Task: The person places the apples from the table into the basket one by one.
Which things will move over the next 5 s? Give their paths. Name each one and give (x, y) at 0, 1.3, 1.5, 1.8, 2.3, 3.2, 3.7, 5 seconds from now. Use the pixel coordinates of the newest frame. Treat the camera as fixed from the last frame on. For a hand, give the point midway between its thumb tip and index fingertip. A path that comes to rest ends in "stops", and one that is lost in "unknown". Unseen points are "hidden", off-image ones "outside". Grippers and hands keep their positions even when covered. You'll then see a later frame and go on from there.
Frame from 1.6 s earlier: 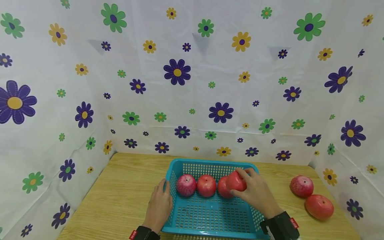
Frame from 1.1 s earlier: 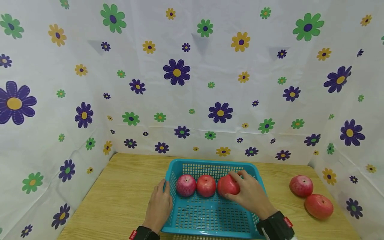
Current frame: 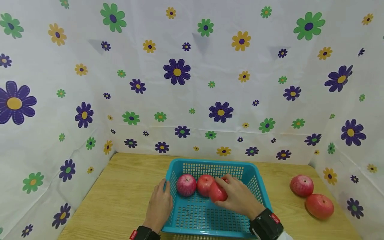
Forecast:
red apple: (219, 191) (205, 202) (202, 203) (199, 204) (195, 207) (193, 213) (192, 215) (189, 216)
right hand: (207, 186) (194, 196) (191, 196) (189, 198) (185, 200) (184, 207) (183, 210) (184, 202)

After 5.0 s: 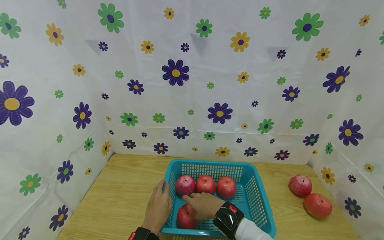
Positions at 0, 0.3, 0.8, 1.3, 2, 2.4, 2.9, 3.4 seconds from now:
right hand: (183, 202) (191, 193) (205, 181) (225, 171) (254, 169) (266, 172) (275, 174) (283, 176)

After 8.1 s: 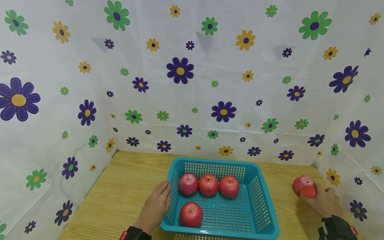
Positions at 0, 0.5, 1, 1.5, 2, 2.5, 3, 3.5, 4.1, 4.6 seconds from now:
red apple: hidden hidden (305, 186) (301, 183) (297, 182) (291, 178) (286, 177) (281, 176) (275, 177) (271, 177)

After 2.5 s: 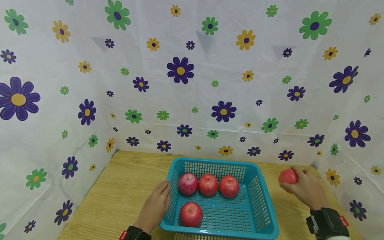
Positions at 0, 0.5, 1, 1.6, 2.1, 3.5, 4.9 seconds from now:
red apple: (290, 178) (286, 177) (281, 176) (275, 177) (271, 177) (240, 188) (225, 200)
right hand: (275, 172) (271, 170) (265, 169) (260, 170) (255, 170) (227, 182) (212, 196)

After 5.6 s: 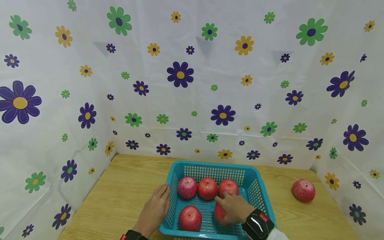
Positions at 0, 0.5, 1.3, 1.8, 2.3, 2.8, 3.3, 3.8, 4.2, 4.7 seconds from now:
red apple: (224, 212) (223, 215) (221, 219) (216, 219) stops

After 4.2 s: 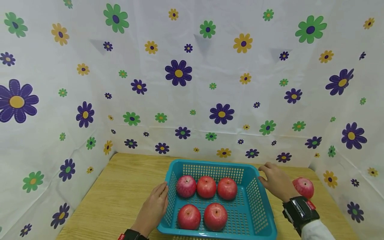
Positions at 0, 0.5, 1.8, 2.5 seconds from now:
right hand: (249, 171) (256, 171) (275, 172) (288, 175)

